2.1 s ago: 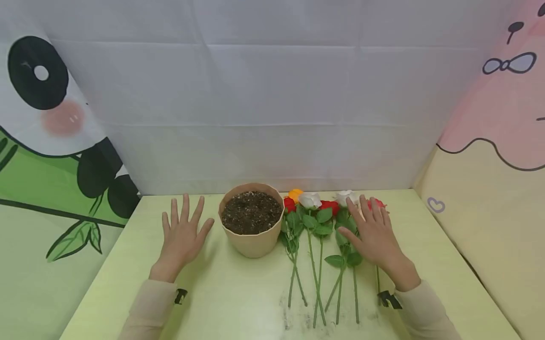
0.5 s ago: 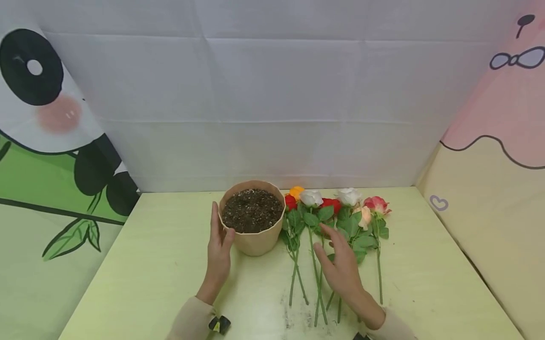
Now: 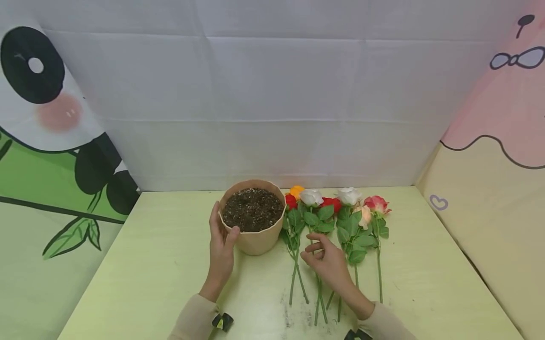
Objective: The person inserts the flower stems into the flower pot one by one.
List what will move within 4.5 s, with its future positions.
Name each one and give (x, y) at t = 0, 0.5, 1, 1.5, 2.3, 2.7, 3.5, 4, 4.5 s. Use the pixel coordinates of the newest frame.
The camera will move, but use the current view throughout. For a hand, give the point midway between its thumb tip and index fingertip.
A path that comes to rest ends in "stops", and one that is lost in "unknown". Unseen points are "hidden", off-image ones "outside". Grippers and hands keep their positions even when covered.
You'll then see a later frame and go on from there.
orange rose: (298, 222) (298, 222) (298, 222) (296, 219) (295, 213) (294, 205) (302, 156) (297, 131) (285, 123)
right hand: (296, 245) (287, 256) (287, 262) (291, 256) (295, 253) (295, 249) (290, 207) (279, 187) (271, 176)

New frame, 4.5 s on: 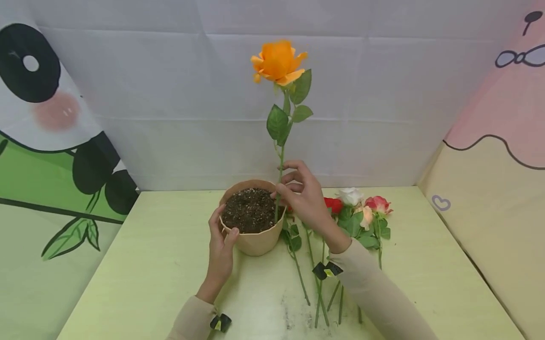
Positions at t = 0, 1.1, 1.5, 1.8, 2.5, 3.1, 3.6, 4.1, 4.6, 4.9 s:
orange rose: (285, 123) (255, 112) (253, 129) (248, 135) (244, 144) (237, 152) (232, 160) (234, 149) (241, 149) (241, 149)
right hand: (271, 176) (241, 160) (239, 169) (238, 174) (235, 181) (232, 185) (231, 191) (232, 189) stops

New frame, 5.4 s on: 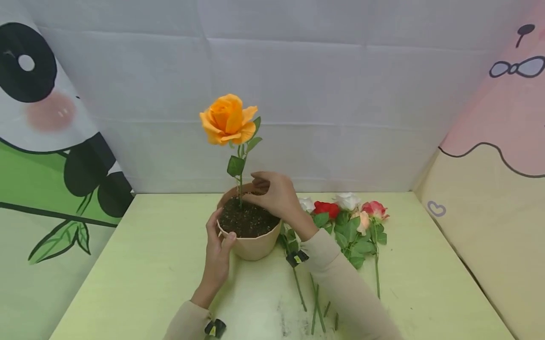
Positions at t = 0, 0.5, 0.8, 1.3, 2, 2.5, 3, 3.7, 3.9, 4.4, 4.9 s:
red rose: (285, 242) (285, 242) (285, 242) (285, 242) (285, 242) (285, 242) (286, 240) (287, 239) (288, 237) (292, 227) (302, 204)
right hand: (240, 186) (265, 196) (277, 204) (290, 212) (285, 236) (281, 257) (282, 261) (282, 260) (284, 257) (289, 245) (297, 224)

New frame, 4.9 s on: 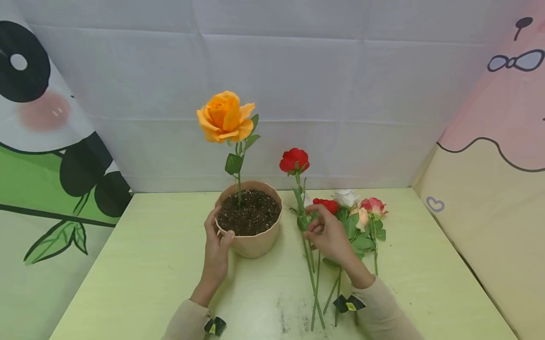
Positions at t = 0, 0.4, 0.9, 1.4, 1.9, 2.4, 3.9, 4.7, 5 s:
red rose: (301, 201) (303, 167) (280, 139) (268, 127) (261, 142) (256, 149) (255, 161) stops
right hand: (296, 222) (296, 194) (271, 173) (265, 162) (252, 169) (249, 179) (249, 191) (247, 183) (247, 181)

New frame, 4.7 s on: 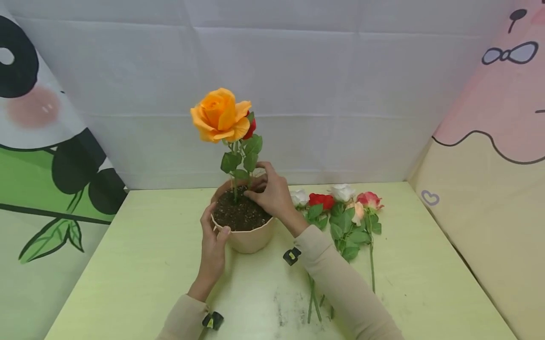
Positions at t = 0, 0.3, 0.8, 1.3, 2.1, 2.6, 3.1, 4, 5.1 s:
white rose: (299, 199) (299, 199) (299, 199) (299, 199) (299, 199) (299, 199) (299, 199) (300, 235) (293, 235)
right hand: (243, 179) (243, 177) (250, 171) (272, 179) (305, 200) (312, 209) (299, 232) (294, 258) (300, 258)

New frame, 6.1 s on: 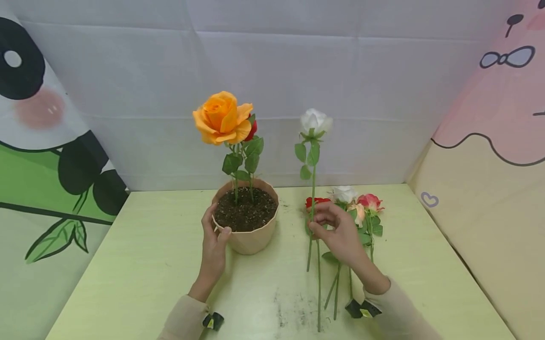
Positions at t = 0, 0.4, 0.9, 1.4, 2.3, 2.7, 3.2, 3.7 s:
white rose: (314, 175) (310, 128) (286, 108) (270, 124) (269, 135) stops
right hand: (302, 219) (291, 184) (269, 164) (259, 171) (259, 181) (259, 184) stops

